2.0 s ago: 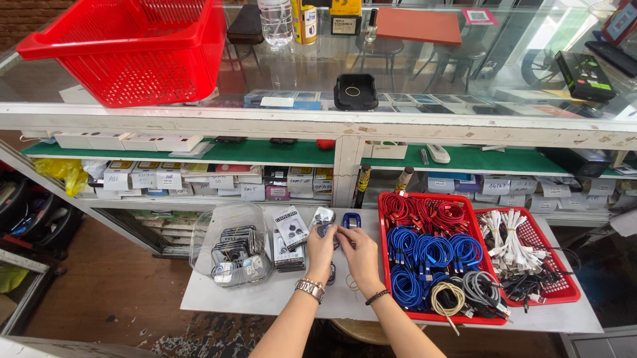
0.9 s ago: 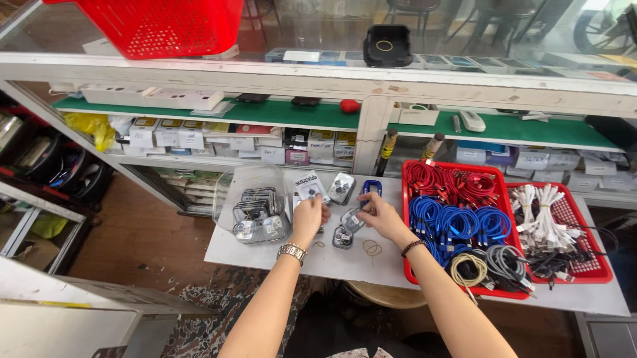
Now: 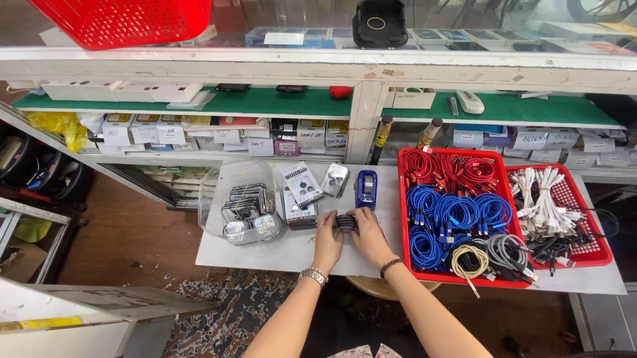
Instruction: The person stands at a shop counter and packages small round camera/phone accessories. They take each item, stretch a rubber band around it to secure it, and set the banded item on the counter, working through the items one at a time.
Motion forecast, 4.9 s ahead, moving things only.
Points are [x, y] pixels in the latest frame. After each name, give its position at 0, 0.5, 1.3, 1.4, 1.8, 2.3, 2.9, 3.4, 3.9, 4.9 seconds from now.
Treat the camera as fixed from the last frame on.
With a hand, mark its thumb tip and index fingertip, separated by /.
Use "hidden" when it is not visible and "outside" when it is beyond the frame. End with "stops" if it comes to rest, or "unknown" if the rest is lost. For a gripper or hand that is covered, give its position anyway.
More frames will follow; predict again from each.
stack of small clear lens cases: [345, 223] [343, 195] [342, 223] [342, 222] [336, 218] [332, 225] [354, 203] [340, 210] stops
stack of white camera film packs: [302, 191] [302, 191] [302, 191] [302, 191] [302, 191] [302, 191] [295, 188] [296, 197] [296, 198] [334, 229]
tan rubber band: [367, 241] [367, 241] [355, 208] [352, 207] [351, 216] hidden hidden hidden hidden hidden
left hand: [341, 231]/[336, 208] [347, 202]/[336, 188] [336, 223]/[344, 219] [335, 221]/[344, 217] [329, 220]/[341, 215] [342, 229]/[329, 202] [340, 200]/[328, 178] [314, 225]/[306, 220] [289, 208]/[297, 213] [327, 248]/[322, 207]
right hand: [352, 231]/[349, 213] [357, 193]/[355, 184] [353, 215]/[355, 209] [354, 215]/[353, 204] [364, 224]/[361, 215] [343, 231]/[336, 223] [360, 206]/[359, 200] [341, 210]/[351, 198] [301, 201]/[309, 212] [338, 251]/[356, 210]

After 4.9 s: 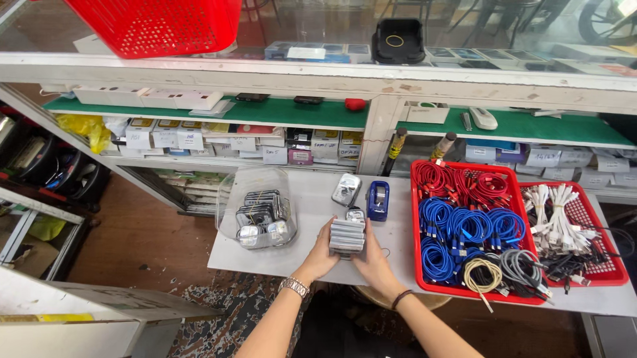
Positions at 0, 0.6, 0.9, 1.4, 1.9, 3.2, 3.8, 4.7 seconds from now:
stack of small clear lens cases: [355, 215] [355, 215] [355, 215] [355, 215] [355, 215] [352, 218] [349, 184] [339, 190]
stack of white camera film packs: [347, 236] [334, 215] [333, 229] [330, 224] [358, 252] [317, 181] [312, 185] [312, 185]
left hand: [340, 254]/[336, 213] [329, 224]/[333, 214] [321, 234]/[334, 225] [314, 230]/[329, 218] [352, 257]/[358, 227] [312, 181]/[303, 189] [330, 194]/[319, 188] [278, 233]/[272, 221]
right hand: [351, 257]/[370, 217] [387, 241]/[388, 232] [356, 221]/[363, 218] [387, 196]/[377, 204] [372, 204]/[366, 194] [350, 219]/[347, 197] [348, 195]/[353, 171] [325, 200]/[327, 186]

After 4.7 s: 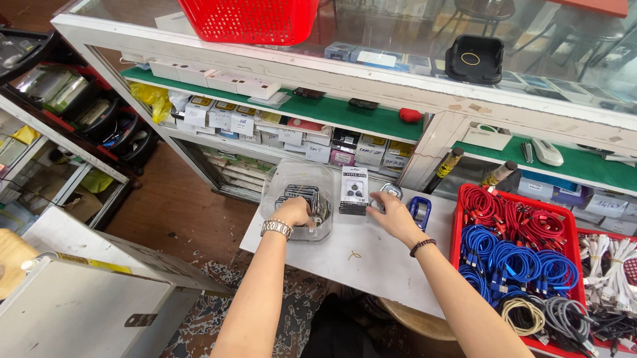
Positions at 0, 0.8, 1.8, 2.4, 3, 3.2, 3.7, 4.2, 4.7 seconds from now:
blue tape dispenser: [419, 212] [419, 212] [419, 212] [419, 212] [422, 215] [423, 213] [428, 214] [430, 220] [430, 220]
small clear lens case: hidden hidden hidden hidden hidden hidden hidden [375, 233] [390, 230]
bundle of small clear lens cases: hidden [372, 191] [428, 201] [393, 231] [396, 243] stops
tan rubber band: hidden hidden [391, 199] [396, 266] stops
left hand: [313, 231]/[309, 217] [349, 190]/[351, 176] [377, 205]/[383, 200] [385, 231]/[372, 219] [407, 236]/[410, 221] [410, 232]/[410, 226] [410, 228]/[411, 216] [380, 236]/[370, 225] [394, 226]/[394, 221]
right hand: [367, 208]/[371, 194] [369, 198]/[368, 168] [395, 217]/[403, 214] [408, 236]/[419, 234] [419, 215]/[417, 220] [419, 218]/[419, 226] [416, 224]/[414, 233] [409, 239]/[407, 241] [406, 244]/[408, 216]

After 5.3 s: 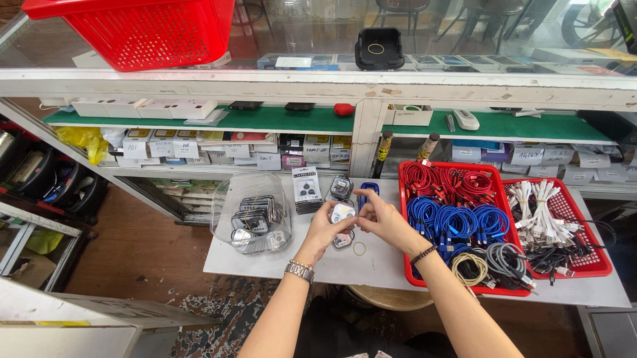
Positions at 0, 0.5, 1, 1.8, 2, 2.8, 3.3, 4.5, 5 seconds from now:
small clear lens case: [341, 214] [337, 209] [332, 202] [352, 224] [358, 216] hidden hidden [343, 209] [342, 206]
left hand: [352, 217]/[346, 208] [346, 204]/[341, 204] [342, 198]/[335, 197] [354, 223]/[350, 217] [359, 219]/[363, 207] [361, 218]/[364, 210] [364, 214]/[364, 207] [356, 211]/[357, 206] [352, 203]/[351, 200]
right hand: [357, 221]/[354, 194] [352, 221]/[351, 206] [346, 221]/[335, 230] [370, 197]/[375, 203] [367, 197]/[370, 203] [370, 204]/[373, 209] [368, 208]/[371, 214] [359, 213]/[352, 184] [357, 218]/[356, 204]

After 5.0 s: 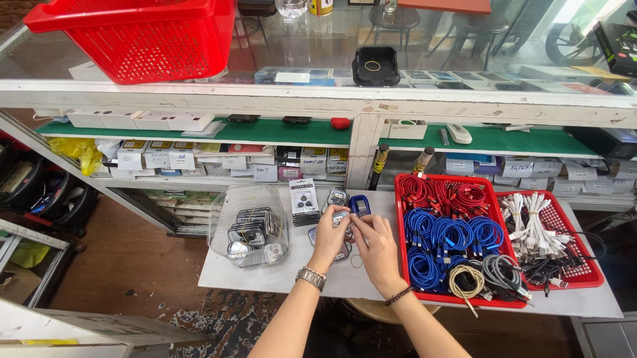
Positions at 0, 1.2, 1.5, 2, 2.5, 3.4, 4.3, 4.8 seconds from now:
small clear lens case: [340, 218] [372, 265] stops
small clear lens case: [341, 252] [347, 239] [345, 235] [344, 229] [342, 224] [345, 222] [335, 209] [349, 221]
left hand: [350, 215]/[349, 212] [352, 245]/[345, 237] [361, 231]/[360, 217] [362, 226]/[359, 221] [343, 207]/[350, 211] [352, 220]/[351, 212] [345, 204]/[338, 200] [363, 224]/[356, 216]
right hand: [356, 230]/[355, 217] [367, 213]/[375, 210] [362, 213]/[369, 217] [368, 221]/[373, 227] [367, 222]/[365, 226] [360, 224]/[360, 225] [352, 215]/[351, 207] [365, 216]/[366, 233]

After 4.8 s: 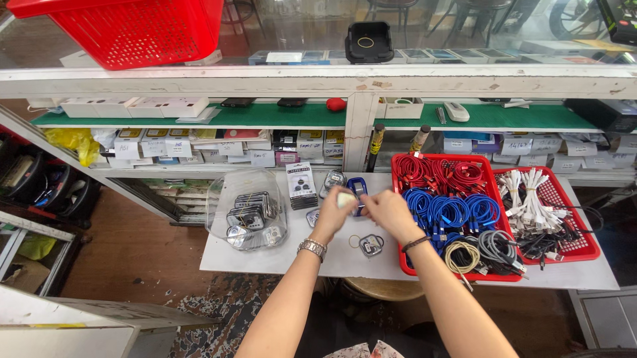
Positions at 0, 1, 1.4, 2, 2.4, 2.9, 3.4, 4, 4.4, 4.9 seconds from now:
small clear lens case: [345, 200] hidden hidden [338, 203] [344, 202] [340, 209] [337, 203] [351, 205] [371, 238] [371, 239]
left hand: [359, 203]/[353, 195] [357, 213]/[356, 202] [357, 210]/[354, 205] [348, 207]/[342, 198] [344, 203]/[346, 193] [337, 198]/[351, 198] [344, 197]/[342, 195] [348, 194]/[355, 193] [328, 216]/[309, 209] [356, 216]/[355, 203]
right hand: [361, 195]/[362, 212] [359, 191]/[365, 195] [364, 203]/[367, 211] [361, 208]/[365, 211] [367, 199]/[368, 195] [352, 210]/[360, 208] [359, 198]/[359, 189] [361, 207]/[354, 207] [367, 229]/[365, 231] [358, 195]/[365, 197]

